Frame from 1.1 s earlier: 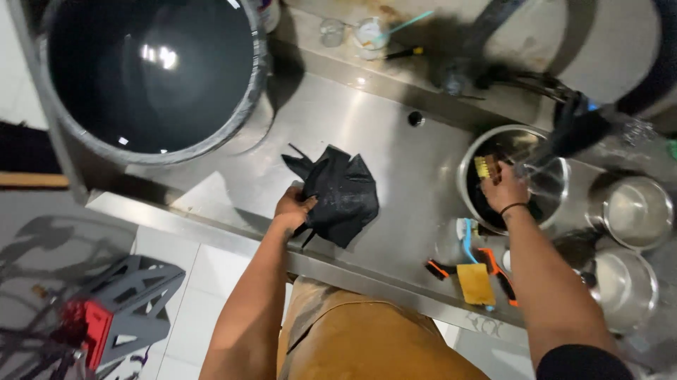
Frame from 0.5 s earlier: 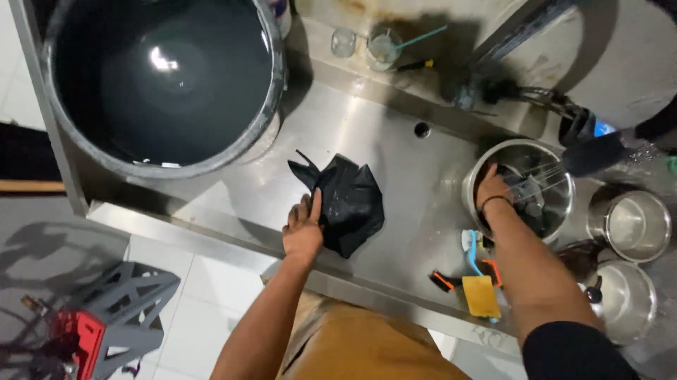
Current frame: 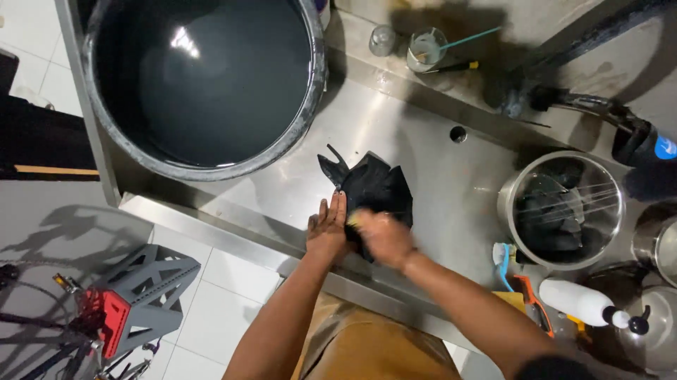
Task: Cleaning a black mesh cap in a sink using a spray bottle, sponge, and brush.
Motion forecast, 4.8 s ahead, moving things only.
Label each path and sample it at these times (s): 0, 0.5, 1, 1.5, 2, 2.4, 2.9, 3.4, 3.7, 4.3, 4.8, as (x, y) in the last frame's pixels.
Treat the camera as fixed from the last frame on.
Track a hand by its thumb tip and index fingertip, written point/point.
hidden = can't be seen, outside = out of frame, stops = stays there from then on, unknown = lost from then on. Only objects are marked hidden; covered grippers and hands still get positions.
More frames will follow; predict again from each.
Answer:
black mesh cap: (374, 198) (367, 202) (371, 199) (372, 198) (364, 188) (376, 193) (376, 197) (373, 187) (373, 187) (379, 187) (379, 199)
wooden scrub brush with yellow bristles: (361, 221) (376, 162) (365, 176) (373, 218) (382, 179) (372, 207) (392, 144) (386, 191) (383, 180) (376, 197) (404, 154)
left hand: (352, 243)/(341, 197) (359, 242)/(340, 198) (360, 243)/(343, 197) (355, 236)/(344, 205) (373, 236)/(354, 205) (375, 236)/(356, 207) stops
right hand: (377, 228)/(367, 209) (371, 171)/(372, 168) (365, 170)/(369, 163) (372, 225)/(374, 215) (379, 178)/(382, 183) (361, 202)/(368, 204) (375, 168)/(374, 160) (373, 193)/(388, 201) (367, 190)/(375, 193) (368, 200)/(363, 196) (390, 173)/(394, 167)

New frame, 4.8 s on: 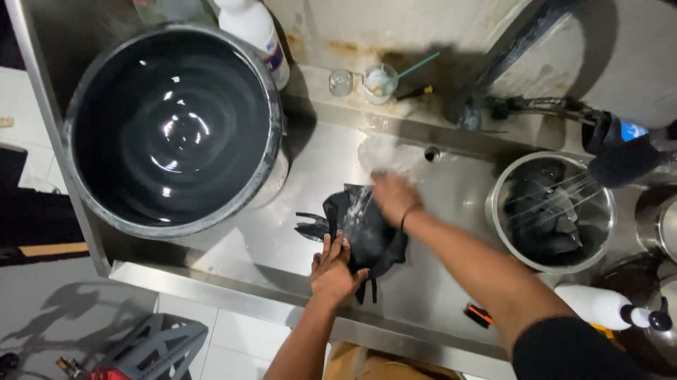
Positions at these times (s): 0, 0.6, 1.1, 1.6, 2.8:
black mesh cap: (365, 228) (366, 227) (364, 218) (362, 231) (356, 241)
wooden scrub brush with yellow bristles: (382, 180) (405, 197) (381, 238) (373, 188) (377, 201)
left hand: (367, 270)/(347, 243) (371, 268)/(346, 243) (372, 268)/(346, 243) (369, 273)/(349, 248) (340, 230)/(333, 218)
right hand: (372, 201)/(375, 195) (384, 206)/(394, 216) (370, 251)/(367, 240) (362, 201)/(371, 208) (377, 211)/(379, 195)

